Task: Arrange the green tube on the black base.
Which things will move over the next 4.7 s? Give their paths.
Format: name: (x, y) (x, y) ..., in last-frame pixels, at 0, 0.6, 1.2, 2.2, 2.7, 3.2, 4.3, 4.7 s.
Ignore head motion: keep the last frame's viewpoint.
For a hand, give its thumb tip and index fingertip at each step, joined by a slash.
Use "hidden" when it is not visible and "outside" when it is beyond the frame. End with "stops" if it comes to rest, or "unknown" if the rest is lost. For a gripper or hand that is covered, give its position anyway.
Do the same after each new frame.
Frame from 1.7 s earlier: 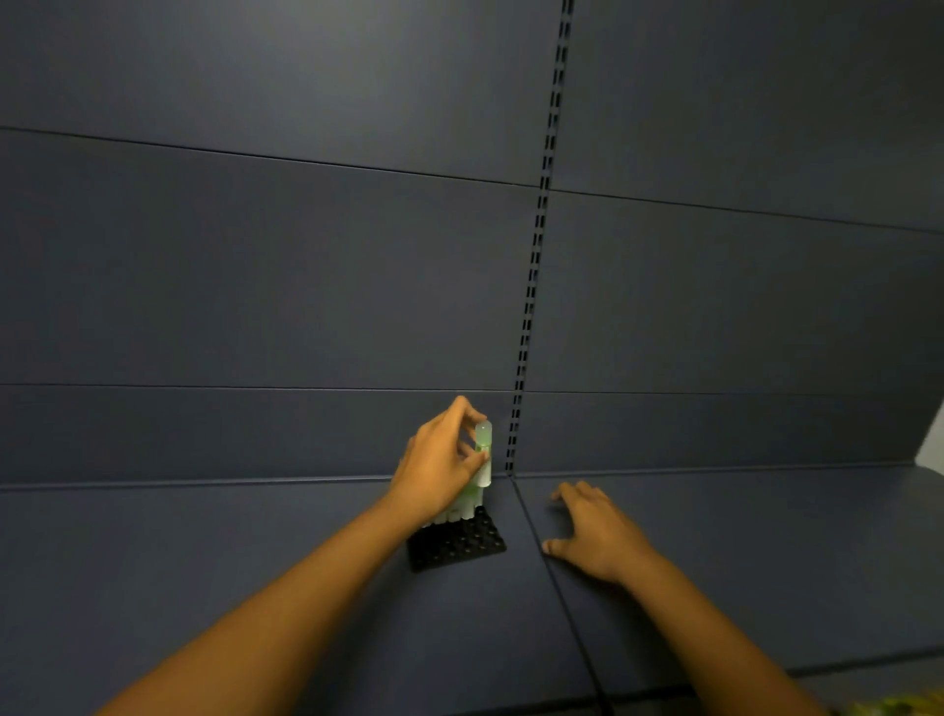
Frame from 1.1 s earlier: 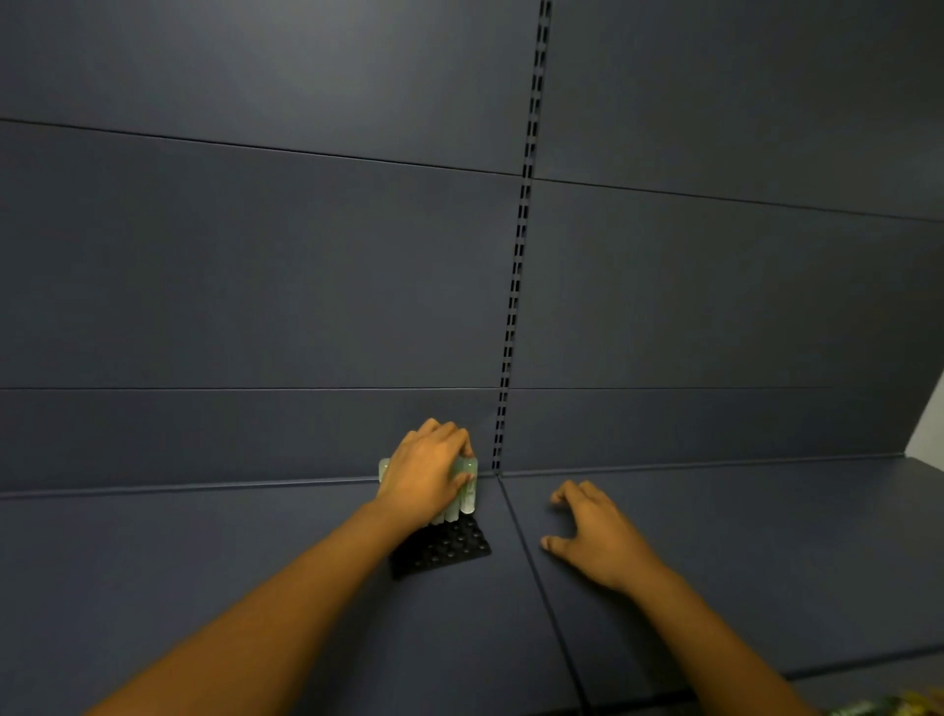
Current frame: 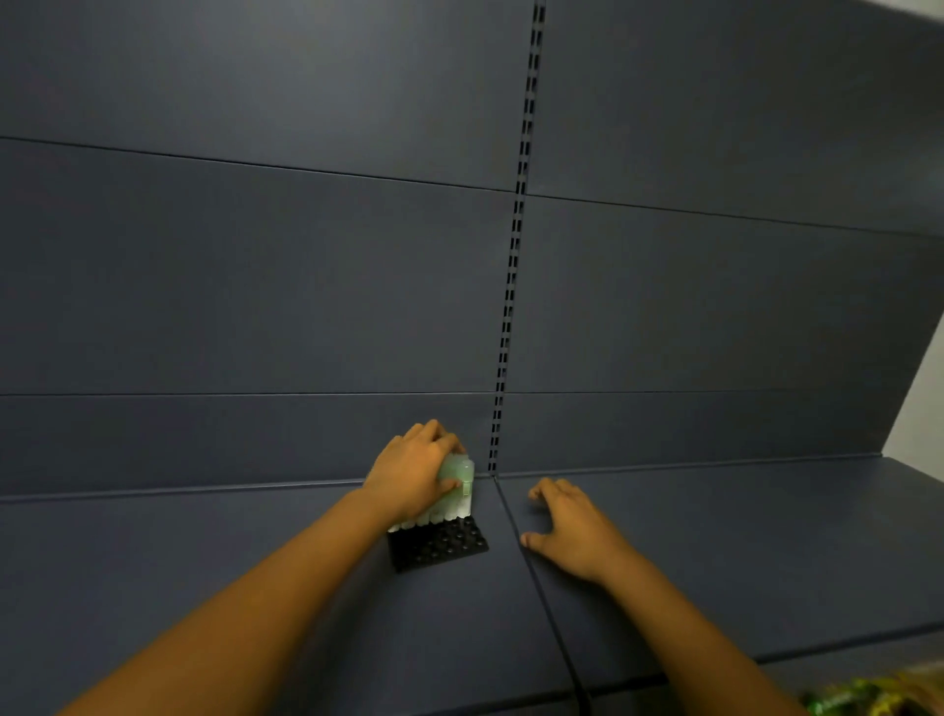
green tube with white cap: (465, 487) (415, 512) hidden hidden hidden hidden hidden hidden
left hand: (462, 475)/(462, 444) outside outside outside outside outside outside outside
right hand: (518, 532)/(531, 494) (152, 579)/(203, 498) outside outside outside outside outside outside

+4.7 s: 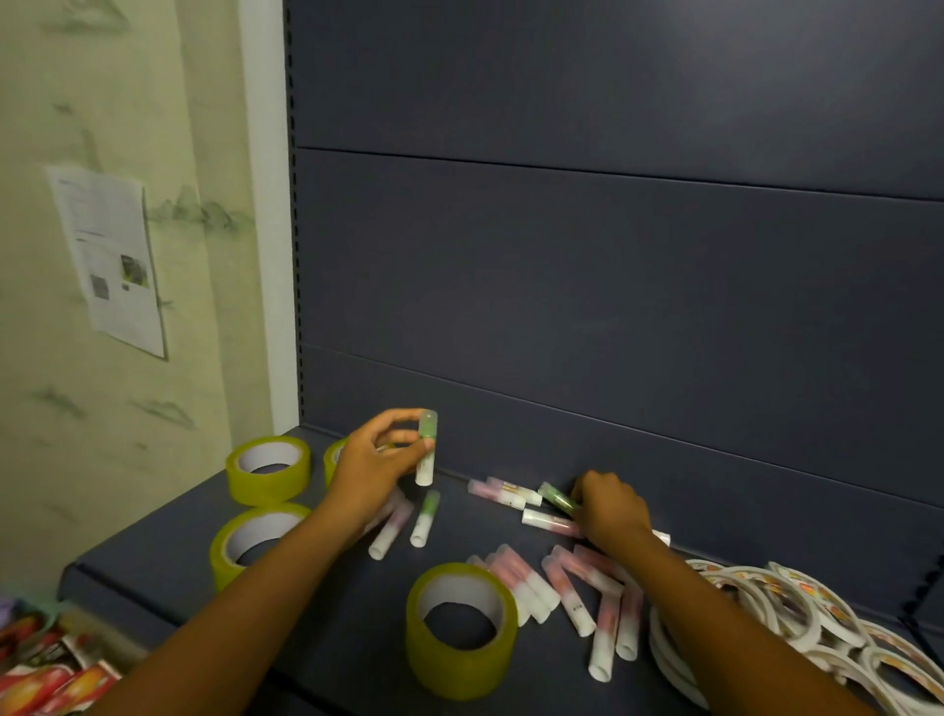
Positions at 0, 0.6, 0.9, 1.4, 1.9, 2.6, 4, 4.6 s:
green tube with white cap: (426, 447) (507, 465) (679, 497) outside hidden outside outside outside
green tube with white cap: (559, 499) (641, 482) (852, 537) outside hidden hidden hidden hidden
left hand: (429, 442)/(426, 418) (509, 461)/(503, 442) (689, 496)/(680, 473) outside unknown
right hand: (583, 501)/(579, 499) (645, 502)/(652, 494) (838, 552)/(857, 537) outside unknown

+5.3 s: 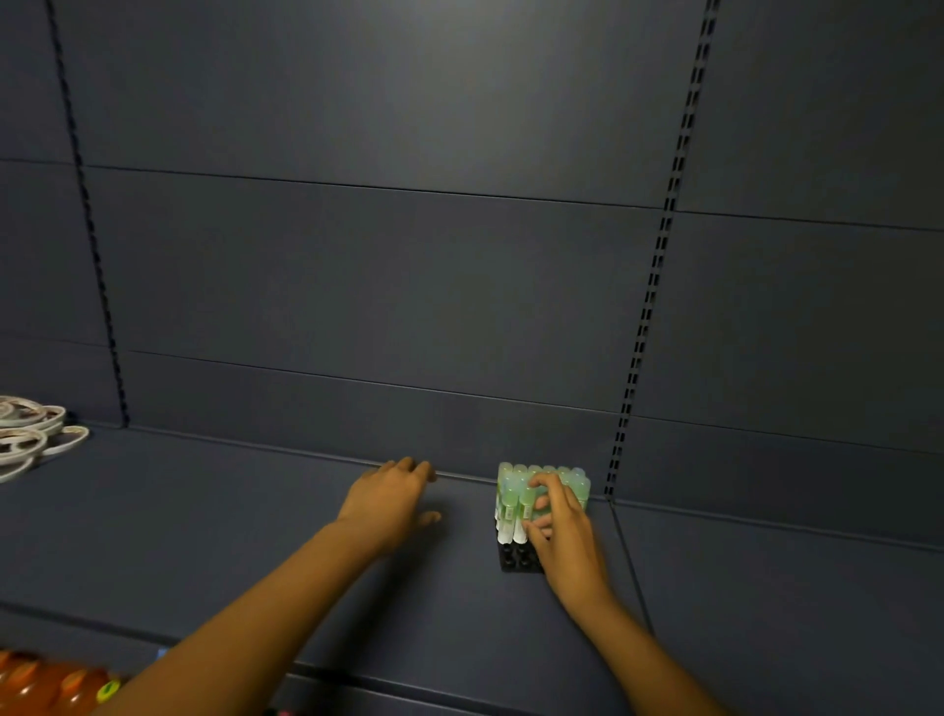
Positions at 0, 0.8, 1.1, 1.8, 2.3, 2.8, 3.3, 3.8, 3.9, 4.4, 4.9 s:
left hand: (439, 508)/(433, 466) (328, 503)/(325, 464) (95, 525)/(102, 476) outside outside outside outside outside outside outside outside
right hand: (528, 523)/(525, 489) (414, 514)/(426, 468) (228, 522)/(261, 462) outside outside outside outside outside outside outside outside

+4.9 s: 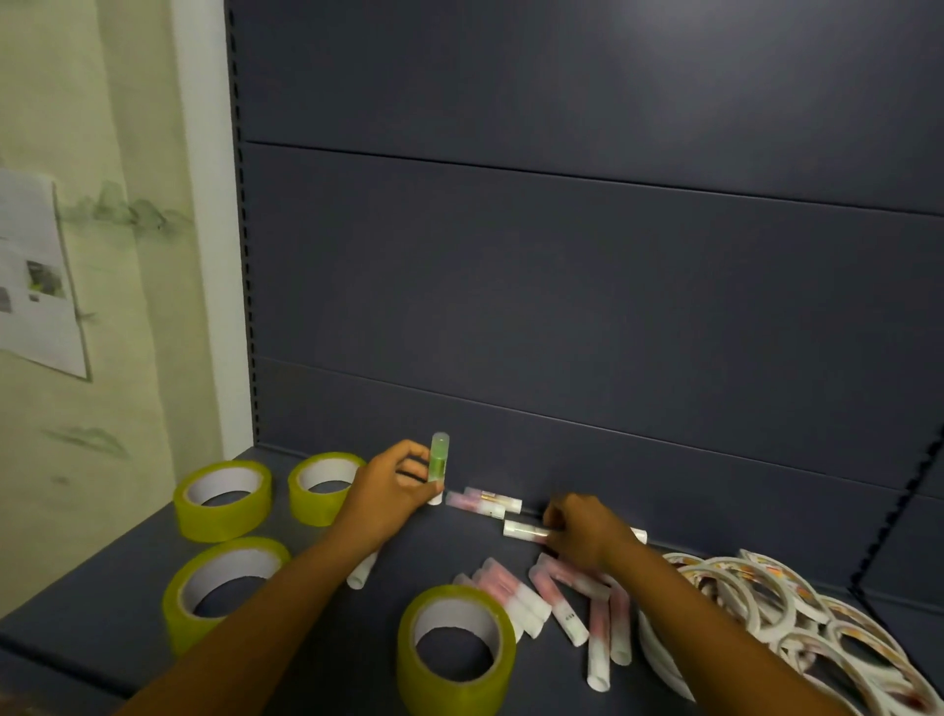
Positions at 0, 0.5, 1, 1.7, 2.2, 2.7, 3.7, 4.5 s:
green tube with white cap: (438, 468) (495, 460) (793, 514) outside outside outside outside outside
pink tube with white cap: (533, 533) (586, 503) outside hidden outside outside outside outside
left hand: (439, 487)/(433, 466) (497, 478)/(494, 458) (803, 543)/(805, 520) outside outside outside outside outside
right hand: (549, 532)/(549, 529) (584, 508)/(588, 496) (929, 561)/(926, 568) unknown

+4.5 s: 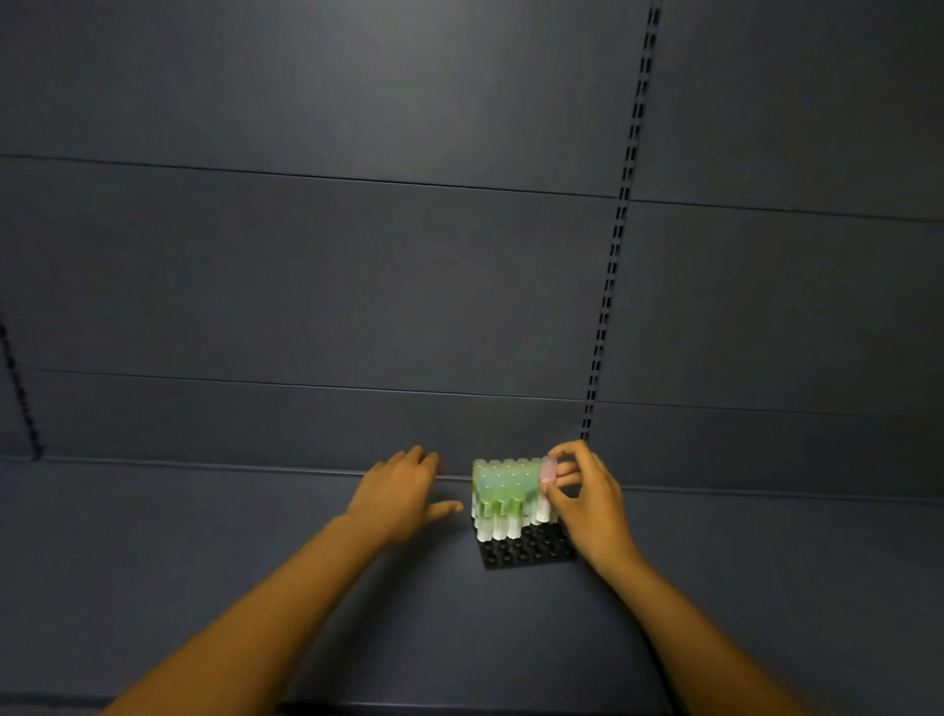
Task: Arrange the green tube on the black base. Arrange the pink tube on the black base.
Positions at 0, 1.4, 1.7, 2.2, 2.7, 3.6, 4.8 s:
pink tube with white cap: (547, 490) (526, 502) stops
left hand: (460, 499)/(438, 465) (393, 510)/(385, 476) (270, 543)/(268, 502) outside outside outside outside
right hand: (546, 481)/(550, 464) (517, 502)/(510, 471) (368, 549)/(389, 494) outside outside outside outside

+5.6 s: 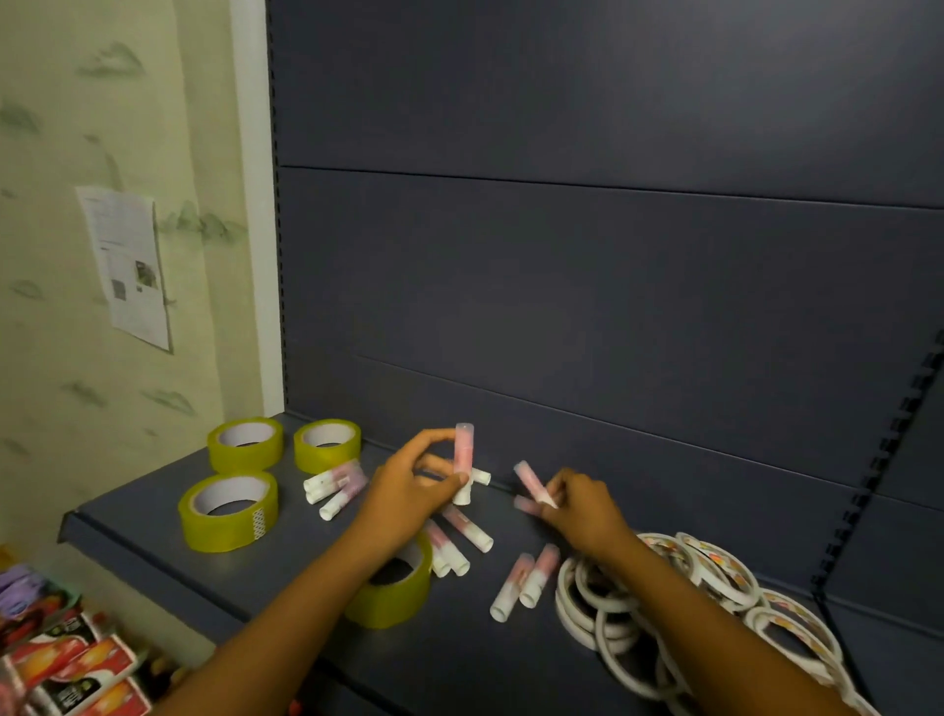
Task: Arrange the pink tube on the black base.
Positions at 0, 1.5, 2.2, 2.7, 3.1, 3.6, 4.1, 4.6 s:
pink tube with white cap: (463, 462) hidden hidden hidden hidden hidden hidden outside
pink tube with white cap: (535, 486) hidden hidden hidden outside outside hidden hidden

